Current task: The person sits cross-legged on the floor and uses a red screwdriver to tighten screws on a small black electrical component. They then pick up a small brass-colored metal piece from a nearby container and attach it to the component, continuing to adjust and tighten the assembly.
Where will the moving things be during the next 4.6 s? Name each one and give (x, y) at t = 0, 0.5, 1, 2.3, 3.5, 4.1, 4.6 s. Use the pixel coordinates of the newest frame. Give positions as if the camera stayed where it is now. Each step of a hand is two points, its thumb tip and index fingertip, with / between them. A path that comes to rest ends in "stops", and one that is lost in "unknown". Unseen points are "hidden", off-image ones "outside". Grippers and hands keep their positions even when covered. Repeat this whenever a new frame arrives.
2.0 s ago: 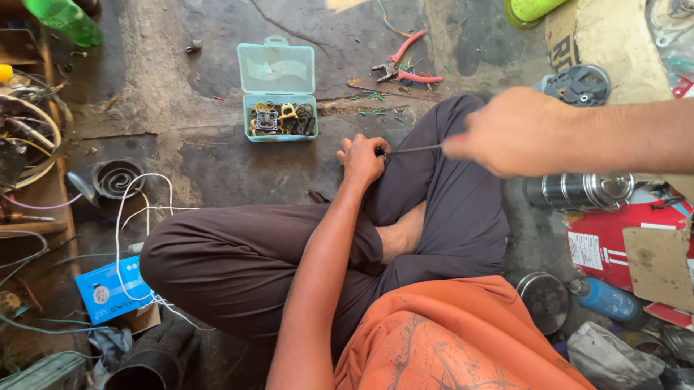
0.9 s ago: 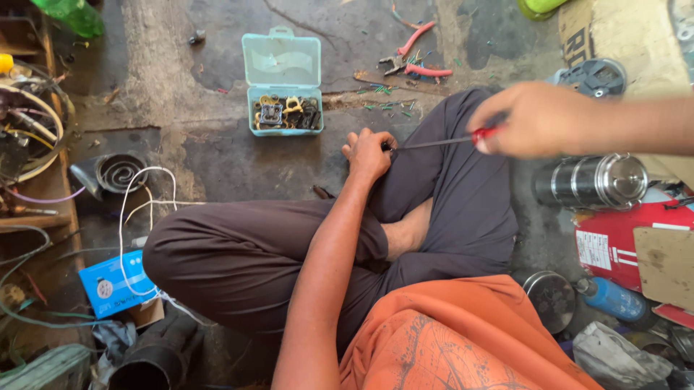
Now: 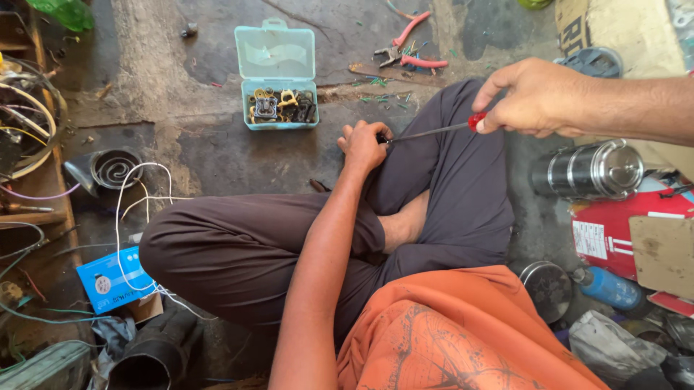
red-handled screwdriver: (453, 128) (444, 120) (452, 113) (443, 101) (395, 10) (404, 57) (404, 57)
black electrical terminal block: (383, 140) (378, 137) (378, 138) (377, 136) (354, 156) stops
small square black switch part: (266, 107) (266, 107) (266, 107) (266, 107) hidden hidden (249, 97)
left hand: (387, 147)/(389, 138) (381, 149)/(388, 133) (379, 148)/(387, 135) (379, 150)/(378, 120) (259, 110)/(258, 103) (265, 107)/(257, 108) (232, 84)/(239, 86)
right hand: (477, 130)/(476, 113) (488, 131)/(464, 117) (475, 120)/(467, 106) (478, 124)/(469, 108) (396, 89)/(390, 68) (393, 83)/(388, 68) (393, 80)/(387, 67)

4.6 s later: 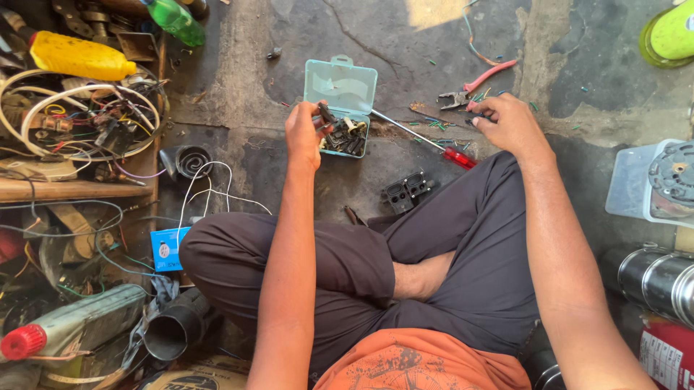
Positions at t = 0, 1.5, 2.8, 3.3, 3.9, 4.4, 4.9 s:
small square black switch part: (324, 114) (397, 114) (387, 138) (387, 137) (393, 132) (389, 131) (396, 129)
left hand: (312, 100)/(319, 102) (324, 96)/(333, 92) (381, 142)/(372, 143) (382, 139)/(371, 141) (384, 137)/(376, 150) (372, 130)/(375, 141) (364, 133)/(372, 133)
right hand: (471, 119)/(468, 104) (386, 118)/(379, 98) (397, 142)/(385, 138) (397, 141)/(386, 136) (402, 136)/(390, 131) (400, 136)/(390, 129) (404, 132)/(396, 127)

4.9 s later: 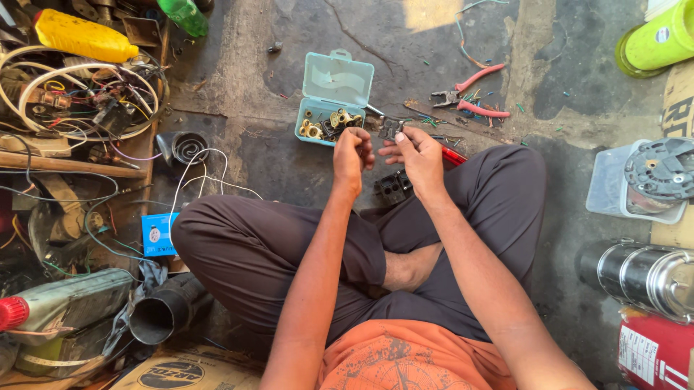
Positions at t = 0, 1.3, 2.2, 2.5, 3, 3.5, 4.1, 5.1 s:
small square black switch part: (390, 129) (385, 133) (381, 139) (383, 139) (382, 135) (390, 148) (378, 139) (384, 137)
left hand: (360, 132)/(367, 132) (355, 126)/(363, 127) (369, 124)/(365, 139) (370, 127)/(361, 133) (356, 124)/(365, 130) (384, 129)/(375, 141) (364, 117)/(366, 131) (378, 123)/(375, 138)
right hand: (398, 131)/(390, 127) (395, 134)/(389, 132) (387, 143)/(384, 138) (388, 143)/(384, 137) (390, 140)/(386, 136) (386, 143)/(382, 140) (382, 141)/(381, 139) (389, 140)/(385, 136)

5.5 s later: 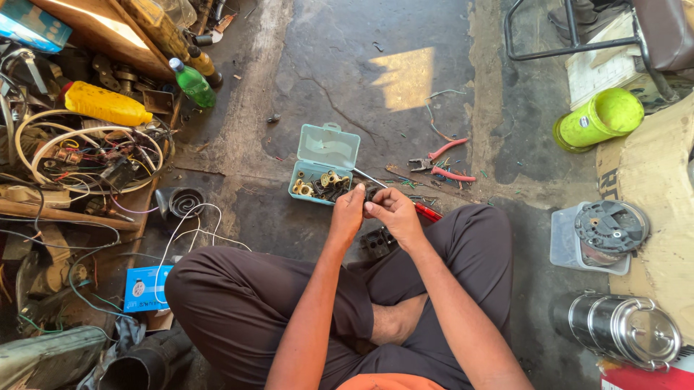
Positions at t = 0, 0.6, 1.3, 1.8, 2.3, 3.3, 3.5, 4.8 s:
small square black switch part: (370, 195) (375, 198) (377, 201) (386, 199) (386, 194) (380, 178) (317, 178) (317, 178)
bunch of small metal screws: hidden hidden hidden hidden hidden (341, 194) (373, 200) (371, 218)
left hand: (361, 180)/(370, 200) (369, 185)/(371, 200) (370, 189)/(374, 205) (378, 197)/(382, 193) (380, 189)/(385, 197) (326, 181)/(341, 167) (354, 181)/(379, 174) (369, 199)/(383, 201)
right hand: (369, 203)/(373, 199) (376, 199)/(384, 192) (377, 201)/(384, 199) (389, 188)/(391, 192) (394, 182)/(392, 183) (366, 175)/(364, 168) (378, 209)/(375, 195) (380, 218)/(379, 211)

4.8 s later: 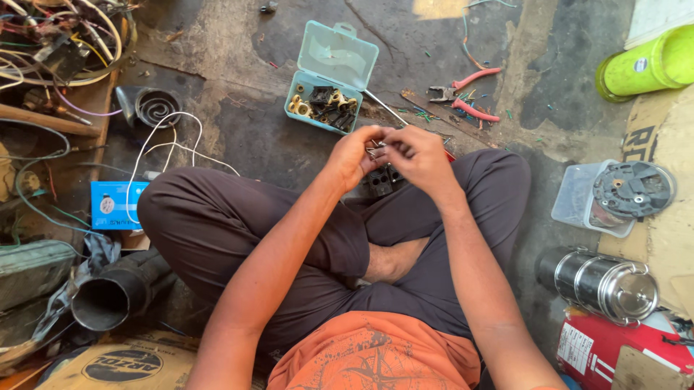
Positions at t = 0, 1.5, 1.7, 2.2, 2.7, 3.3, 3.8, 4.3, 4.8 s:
black electrical terminal block: (382, 180) (395, 162) (393, 152) (391, 153) (389, 151) stops
left hand: (377, 126)/(391, 130) (395, 156)/(384, 156) (392, 149)/(381, 156) (393, 150)/(383, 156) (394, 149)/(384, 154) (393, 142)/(384, 147) (390, 148)/(385, 150) stops
right hand: (388, 150)/(389, 141) (410, 147)/(412, 140) (404, 150)/(406, 145) (395, 146)/(394, 141) (391, 145)/(391, 141) (385, 137)/(387, 135) (385, 137)/(397, 137) (390, 144)/(399, 134) (391, 141)/(393, 134)

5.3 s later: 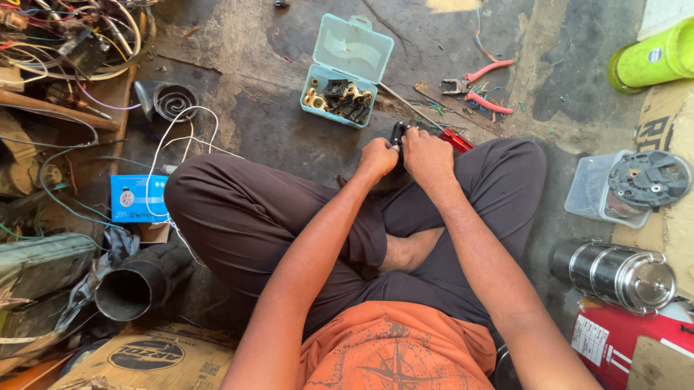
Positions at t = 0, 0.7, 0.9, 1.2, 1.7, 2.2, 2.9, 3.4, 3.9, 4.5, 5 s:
black electrical terminal block: (398, 141) (406, 144) (405, 144) (404, 144) (402, 141) (403, 143) (405, 145) (409, 150) (409, 150) (409, 150) (411, 143)
left hand: (401, 144)/(393, 152) (402, 143)/(394, 148) (401, 145)/(394, 152) (402, 144)/(395, 151) (403, 143)/(395, 153) (402, 144)/(395, 150) (397, 132)/(385, 139) (384, 101)/(407, 107) (387, 106)/(405, 112) (401, 133)/(396, 133) (404, 134)/(398, 134)
right hand: (398, 131)/(410, 133) (411, 125)/(416, 127) (406, 147)/(406, 136) (403, 140)/(404, 135) (397, 135)/(409, 136) (401, 142)/(406, 131) (405, 126)/(413, 123) (404, 143)/(403, 127) (400, 150)/(396, 137) (418, 134)/(420, 128) (417, 133)/(417, 127)

